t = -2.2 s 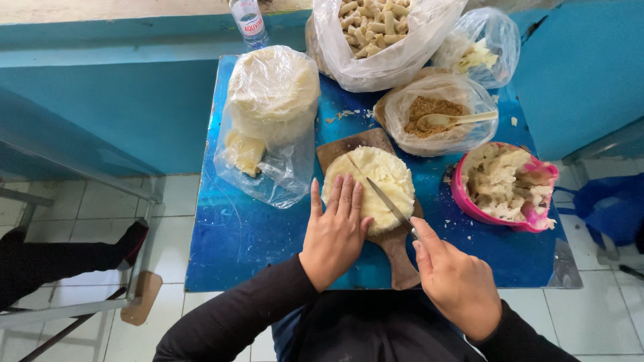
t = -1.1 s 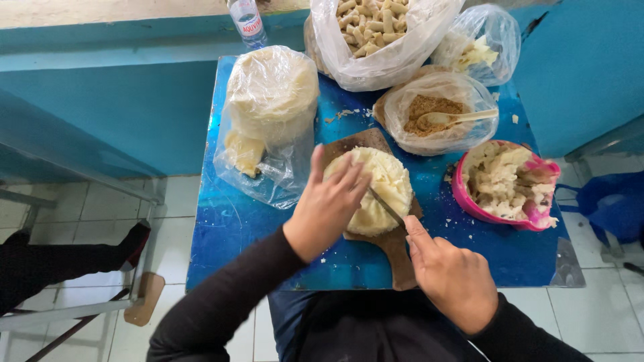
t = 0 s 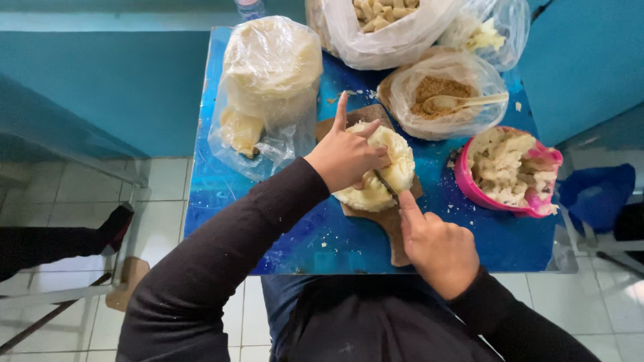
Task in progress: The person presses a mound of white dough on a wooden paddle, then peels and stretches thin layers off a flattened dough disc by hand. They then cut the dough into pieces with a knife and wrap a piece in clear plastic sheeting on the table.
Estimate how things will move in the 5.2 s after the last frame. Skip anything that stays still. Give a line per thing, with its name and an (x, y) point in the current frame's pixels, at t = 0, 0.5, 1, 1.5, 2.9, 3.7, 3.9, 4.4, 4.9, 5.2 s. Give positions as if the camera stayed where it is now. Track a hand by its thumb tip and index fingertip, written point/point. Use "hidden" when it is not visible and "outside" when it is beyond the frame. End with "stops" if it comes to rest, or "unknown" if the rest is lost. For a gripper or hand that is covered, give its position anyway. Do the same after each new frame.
kitchen knife: (390, 191) (393, 188) (392, 190) (452, 228) (414, 193) (378, 177) (368, 174) (360, 169) (369, 179) (369, 181)
thick stack of pale dough sheets: (379, 171) (379, 171) (379, 171) (379, 171) (365, 163) (358, 166) (358, 167) (358, 168) (365, 174) (365, 175)
left hand: (353, 187)/(381, 165) (356, 181)/(386, 160) (350, 183)/(383, 157) (353, 177)/(363, 159) (331, 160)/(327, 155) (324, 153)/(316, 160) (324, 156)/(317, 162) (326, 161)/(310, 162) (332, 165)/(314, 164) (332, 164)/(315, 164)
right hand: (403, 218)/(404, 192) (406, 219)/(406, 193) (401, 218)/(405, 193) (472, 261)/(475, 235) (428, 221)/(429, 198) (393, 203)/(391, 167) (379, 198)/(374, 161) (378, 197)/(371, 162) (388, 210)/(385, 175) (389, 221)/(383, 183)

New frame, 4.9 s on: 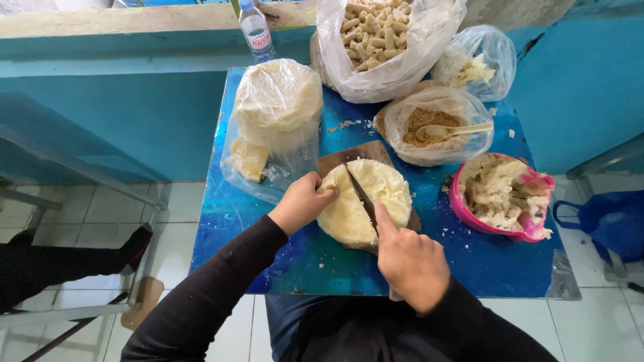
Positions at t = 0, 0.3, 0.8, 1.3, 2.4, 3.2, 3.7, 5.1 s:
kitchen knife: (368, 205) (368, 208) (376, 219) (370, 211) (410, 200) (462, 126) (434, 165) (455, 200)
thick stack of pale dough sheets: (363, 201) (363, 202) (360, 201) (357, 203) (355, 209) (389, 193) (393, 183) (391, 197)
left hand: (335, 192)/(319, 190) (335, 190)/(319, 190) (332, 190)/(321, 194) (325, 193)/(320, 199) (337, 218)/(326, 205) (371, 217)/(377, 191) (376, 161)/(382, 147) (376, 191)/(366, 169)
right hand: (386, 236)/(383, 201) (388, 246)/(381, 209) (396, 260)/(392, 219) (385, 237)/(382, 203) (389, 231)/(405, 217) (414, 194)/(417, 171) (407, 207)/(409, 190) (439, 218)/(440, 222)

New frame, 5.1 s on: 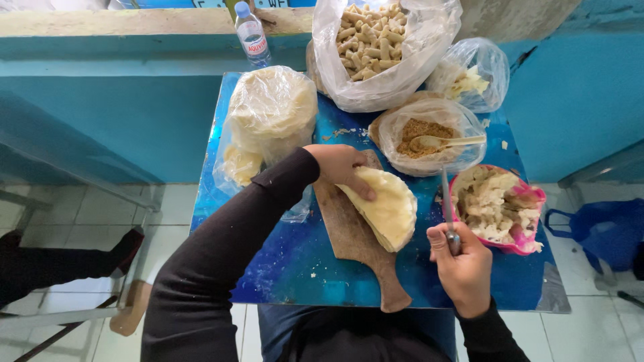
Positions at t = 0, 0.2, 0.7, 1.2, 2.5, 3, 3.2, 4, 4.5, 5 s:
kitchen knife: (448, 211) (449, 209) (451, 215) (460, 218) (405, 226) (365, 211) stops
thick stack of pale dough sheets: (384, 206) (384, 205) (383, 204) (388, 210) (349, 198) (352, 199) (352, 199) (361, 202) stops
left hand: (369, 201)/(360, 178) (371, 200)/(360, 176) (372, 202)/(363, 185) (380, 209)/(381, 182) (332, 208)/(326, 219) (329, 215)/(314, 199) (328, 215)/(316, 201) (329, 224)/(360, 189) (325, 227)/(363, 197) (325, 224)/(363, 191)
right hand: (431, 230)/(432, 233) (432, 230)/(433, 233) (434, 234)/(435, 238) (441, 235)/(441, 240) (404, 244)/(408, 241) (379, 239)/(388, 239) (378, 237)/(390, 240) (381, 234)/(395, 235) (374, 227)/(391, 229) (381, 233)/(395, 233)

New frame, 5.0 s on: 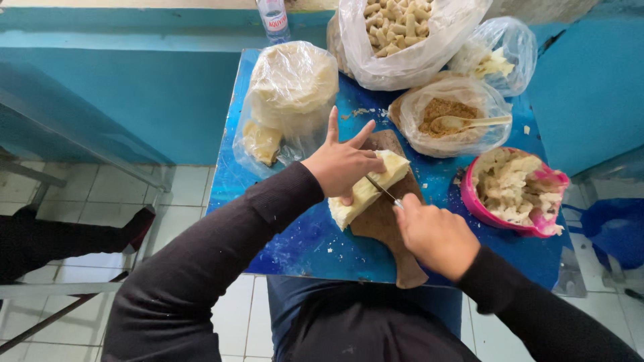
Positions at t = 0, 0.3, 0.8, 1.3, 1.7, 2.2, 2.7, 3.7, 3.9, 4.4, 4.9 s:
kitchen knife: (382, 190) (375, 186) (380, 193) (389, 203) (416, 223) (572, 113) (513, 119) (517, 134) (515, 134) (516, 141) (516, 141)
left hand: (341, 203)/(380, 172) (344, 202)/(381, 175) (347, 201)/(385, 174) (361, 188)/(387, 177) (369, 174)/(382, 171) (356, 178)/(377, 165) (344, 208)/(376, 177) (343, 200)/(331, 182) (338, 199)/(328, 180) (342, 197)/(330, 176) (348, 206)/(326, 170)
right hand: (397, 212)/(412, 213) (376, 194)/(391, 192) (382, 202)/(396, 200) (397, 219)/(412, 220) (435, 252)/(448, 249) (581, 140)/(587, 139) (509, 141)/(504, 122) (516, 139)/(516, 135) (518, 139)/(516, 136) (550, 161)/(554, 149) (479, 264)/(487, 244)

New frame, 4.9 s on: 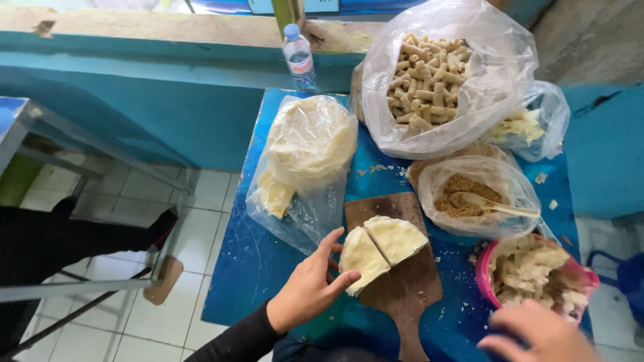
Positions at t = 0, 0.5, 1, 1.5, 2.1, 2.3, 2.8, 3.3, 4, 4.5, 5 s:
thick stack of pale dough sheets: (395, 238) (395, 238) (395, 238) (395, 238) (395, 238) (395, 238) (395, 238) (395, 238) (390, 218) (398, 231) (351, 234)
thick wedge of pale dough sheets: (363, 259) (364, 261) (349, 244) (346, 249) stops
clear plastic bag of round dough sheets: (306, 166) (306, 166) (306, 166) (306, 166) (306, 166) (306, 166) (306, 166) (304, 167) (295, 170) stops
left hand: (357, 274)/(338, 228) (361, 269)/(341, 230) (343, 254)/(328, 221) (360, 278)/(355, 244) (352, 312)/(380, 310) (360, 305)/(381, 303) (278, 223)/(292, 201) (283, 228)/(284, 229) (279, 215)/(280, 199) (281, 198)/(277, 190) (289, 193)/(284, 188)
right hand: (492, 337)/(504, 316) (427, 336)/(425, 314) (426, 337)/(424, 321) outside (543, 342)/outside (549, 332)/(576, 356) (569, 326)/(594, 327) (393, 261)/(394, 232) (388, 238)/(389, 207) (393, 252)/(390, 226) (359, 237)/(342, 229)

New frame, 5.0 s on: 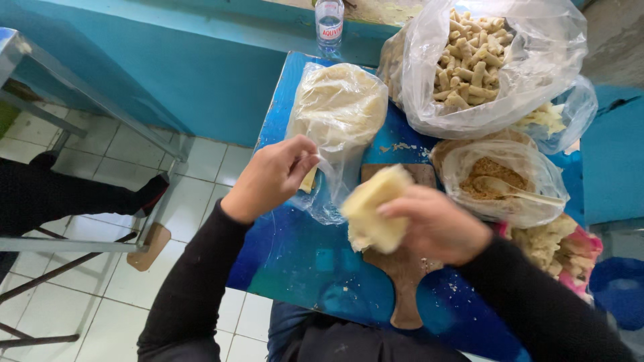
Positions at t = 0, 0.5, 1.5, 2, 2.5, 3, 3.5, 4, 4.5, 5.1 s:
thick stack of pale dough sheets: (376, 206) (318, 179) (342, 178) stops
thick wedge of pale dough sheets: (360, 238) (360, 238) (360, 238) (360, 238) (364, 220) (369, 242) (304, 169) (294, 167) stops
thin yellowish dough wedge: (308, 179) (308, 180) (309, 182) (302, 178) (317, 266) (326, 255) stops
clear plastic bag of round dough sheets: (335, 133) (335, 121) (334, 121) (336, 127) (336, 127) (336, 127) (338, 122) (332, 131) (333, 131) (328, 107)
left hand: (316, 158)/(311, 154) (319, 154)/(315, 145) (301, 174)/(310, 157) (300, 184)/(295, 162) (312, 269)/(319, 255) (286, 177)/(284, 158) (302, 147)/(303, 141) (283, 188)/(291, 183) (333, 230)/(341, 192) (323, 183)/(338, 149)
right hand: (387, 209)/(366, 201) (325, 187)/(324, 164) (357, 204)/(351, 183) (376, 214)/(378, 185) (364, 225)/(374, 195) (368, 247)/(365, 219) (289, 174)/(305, 154) (313, 193)/(307, 183) (391, 278)/(383, 256) (468, 274)/(466, 248)

